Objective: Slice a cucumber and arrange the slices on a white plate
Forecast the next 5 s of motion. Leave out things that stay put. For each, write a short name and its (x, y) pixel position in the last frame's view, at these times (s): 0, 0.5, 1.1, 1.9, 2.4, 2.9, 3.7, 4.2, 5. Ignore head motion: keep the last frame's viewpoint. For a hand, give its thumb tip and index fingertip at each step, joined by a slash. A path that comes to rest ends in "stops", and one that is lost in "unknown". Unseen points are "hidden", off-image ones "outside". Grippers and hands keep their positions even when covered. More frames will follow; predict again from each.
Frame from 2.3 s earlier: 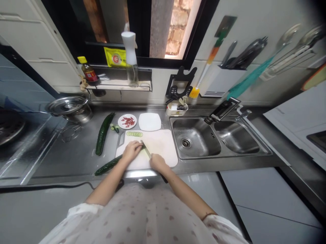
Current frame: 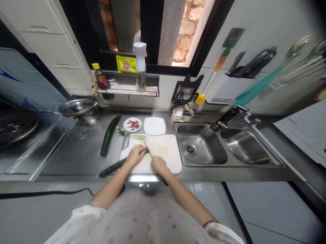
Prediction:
kitchen knife: (150, 152) (151, 155) (149, 150) (152, 157) (158, 157) (162, 156) (158, 159) (161, 158) (156, 149)
left hand: (145, 150)/(148, 149) (145, 150)/(147, 149) (145, 150)/(148, 149) (145, 151)/(147, 149) (143, 150)/(145, 147) (148, 149)/(148, 145) (123, 132)/(122, 131) (121, 129)/(122, 127) (142, 150)/(143, 148)
right hand: (155, 161)/(153, 161) (156, 163)/(154, 163) (153, 159)/(152, 158) (158, 167)/(156, 166) (165, 164)/(164, 164) (168, 160)/(166, 152) (166, 162)/(164, 156) (169, 164)/(167, 156) (160, 156)/(160, 159)

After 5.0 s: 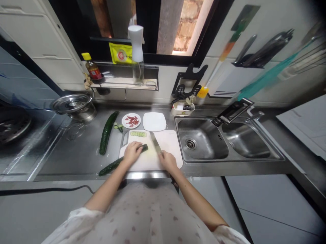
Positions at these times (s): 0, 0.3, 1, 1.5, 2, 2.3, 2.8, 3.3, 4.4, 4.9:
kitchen knife: (156, 146) (152, 146) (149, 146) (148, 144) (152, 152) (151, 150) (151, 151) (149, 148) stops
right hand: (160, 153)/(161, 156) (156, 153)/(156, 155) (154, 154)/(154, 155) (152, 153)/(152, 152) (156, 160)/(155, 160) (156, 159)/(154, 159) stops

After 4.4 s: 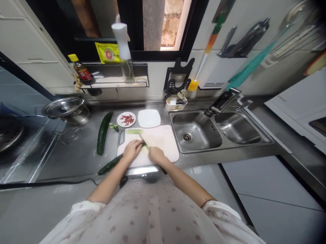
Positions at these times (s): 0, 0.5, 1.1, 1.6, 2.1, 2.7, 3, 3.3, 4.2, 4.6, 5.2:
kitchen knife: (146, 143) (146, 145) (148, 147) (147, 146) (149, 149) (145, 143) (146, 143) (148, 148) (150, 151) (147, 144) (157, 144)
left hand: (141, 145)/(144, 142) (141, 145)/(144, 142) (141, 145)/(144, 142) (141, 145)/(144, 142) (141, 145)/(144, 142) (141, 145)/(144, 142) (141, 145)/(144, 141) (141, 145)/(144, 142) (141, 145)/(143, 142) (141, 145)/(143, 141) (137, 137)/(138, 134)
right hand: (152, 153)/(150, 153) (152, 154)/(150, 154) (153, 155)/(151, 155) (152, 154)/(150, 154) (155, 158)/(154, 158) (150, 150)/(149, 150) (150, 151)/(149, 150) (154, 157)/(153, 157) (157, 159)/(155, 159) (152, 151)/(151, 151) (164, 148)/(162, 142)

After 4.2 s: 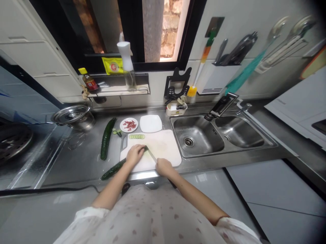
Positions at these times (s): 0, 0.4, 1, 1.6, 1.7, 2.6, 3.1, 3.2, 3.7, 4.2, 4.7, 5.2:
kitchen knife: (152, 155) (149, 148) (159, 148) (160, 150) (160, 151) (163, 151) (163, 152) (163, 151) (157, 146) (153, 145) (149, 147) (148, 147)
cucumber slice: hidden (147, 146) (150, 143) (150, 145) (149, 144) (145, 136) stops
left hand: (143, 149)/(146, 146) (143, 149)/(145, 146) (139, 141)/(140, 139) (148, 144)/(148, 144) (146, 142)/(146, 142) (142, 136)/(143, 136) (142, 136)/(143, 136) (141, 136)/(142, 136) (138, 144)/(139, 143) (143, 148)/(144, 147) stops
right hand: (159, 164)/(157, 164) (154, 155)/(153, 156) (166, 152)/(164, 146) (166, 153)/(164, 147) (167, 153)/(165, 147) (171, 156)/(168, 149) (171, 156)/(168, 149) (171, 156)/(168, 149) (163, 151)/(161, 148) (156, 150)/(156, 153) (152, 151)/(152, 152) (152, 153)/(152, 153)

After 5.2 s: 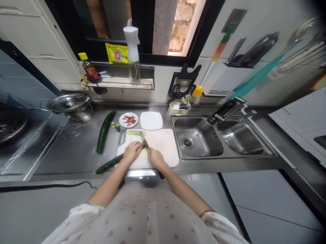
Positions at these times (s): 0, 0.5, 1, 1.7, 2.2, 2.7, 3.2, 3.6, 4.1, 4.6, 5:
right hand: (150, 151)/(149, 151) (154, 158)/(152, 158) (150, 153)/(149, 153) (150, 153)/(148, 152) (151, 154)/(149, 154) (149, 152)/(147, 151) (151, 155)/(149, 155) (148, 153)/(147, 152) (150, 156)/(148, 155) (149, 153)/(148, 153) (151, 156)/(149, 155)

